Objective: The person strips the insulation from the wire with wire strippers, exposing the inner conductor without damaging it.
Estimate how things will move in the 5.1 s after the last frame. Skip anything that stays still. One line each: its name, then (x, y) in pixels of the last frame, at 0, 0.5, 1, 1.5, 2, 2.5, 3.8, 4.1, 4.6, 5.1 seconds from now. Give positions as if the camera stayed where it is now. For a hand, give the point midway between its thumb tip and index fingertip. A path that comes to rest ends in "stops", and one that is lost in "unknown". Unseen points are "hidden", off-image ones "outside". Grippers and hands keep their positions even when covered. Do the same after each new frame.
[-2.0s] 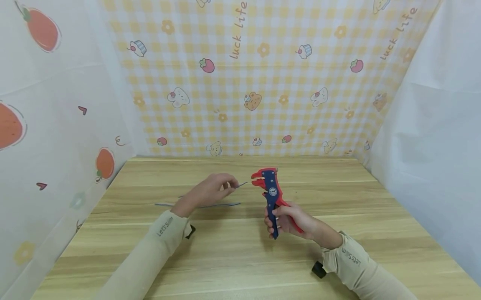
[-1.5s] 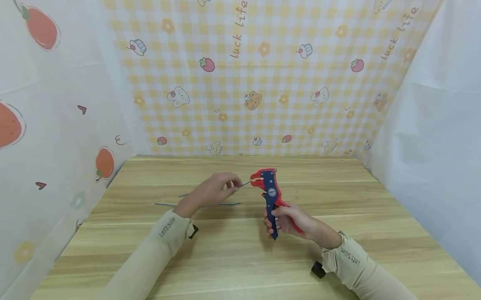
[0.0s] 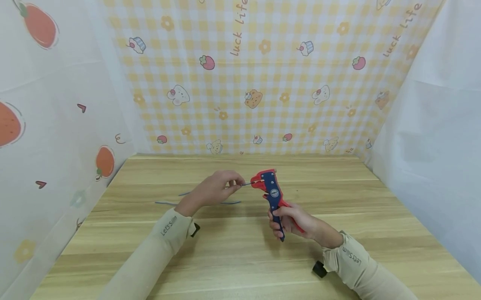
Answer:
thin blue wire: (228, 187) (228, 187) (228, 187) (228, 186) (228, 186) (229, 186) (222, 186) (218, 188) (215, 191) (213, 193)
left hand: (240, 188) (241, 187) (241, 187) (236, 186) (235, 186) (235, 187) (226, 187) (222, 189) (218, 192) (215, 196)

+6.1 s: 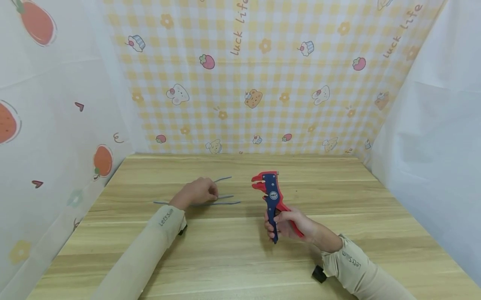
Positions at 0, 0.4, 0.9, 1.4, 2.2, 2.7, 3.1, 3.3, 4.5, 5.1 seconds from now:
left hand: (213, 200) (213, 200) (213, 190) (208, 185) (206, 184) (206, 186) (207, 187) (206, 188) (208, 185) (215, 184)

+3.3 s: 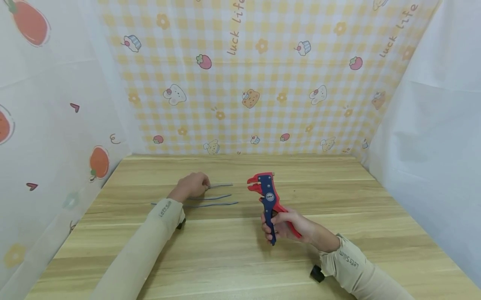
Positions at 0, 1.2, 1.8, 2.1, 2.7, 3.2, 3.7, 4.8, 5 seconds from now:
thin blue wire: (210, 187) (211, 184) (217, 184) (220, 185) (224, 186) (227, 186) (228, 187) (220, 186) (217, 186)
left hand: (204, 189) (206, 186) (213, 185) (217, 186) (221, 188) (224, 189) (226, 189) (216, 187) (213, 187)
right hand: (265, 222) (265, 222) (266, 221) (266, 220) (266, 220) (267, 219) (269, 220) (265, 212) (266, 211)

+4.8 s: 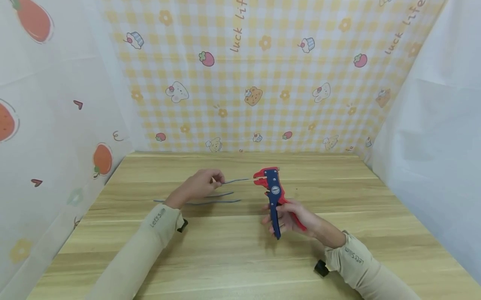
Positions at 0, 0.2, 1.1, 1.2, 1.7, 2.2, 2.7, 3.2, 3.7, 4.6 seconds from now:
thin blue wire: (222, 183) (220, 183) (212, 187) stops
left hand: (218, 185) (216, 184) (208, 190) (206, 190) (205, 191) (209, 183) (220, 183) (226, 184) (226, 185) (228, 178)
right hand: (267, 210) (268, 209) (269, 208) (269, 208) (267, 209) (266, 203) (267, 199) (271, 197) (273, 195) (271, 178)

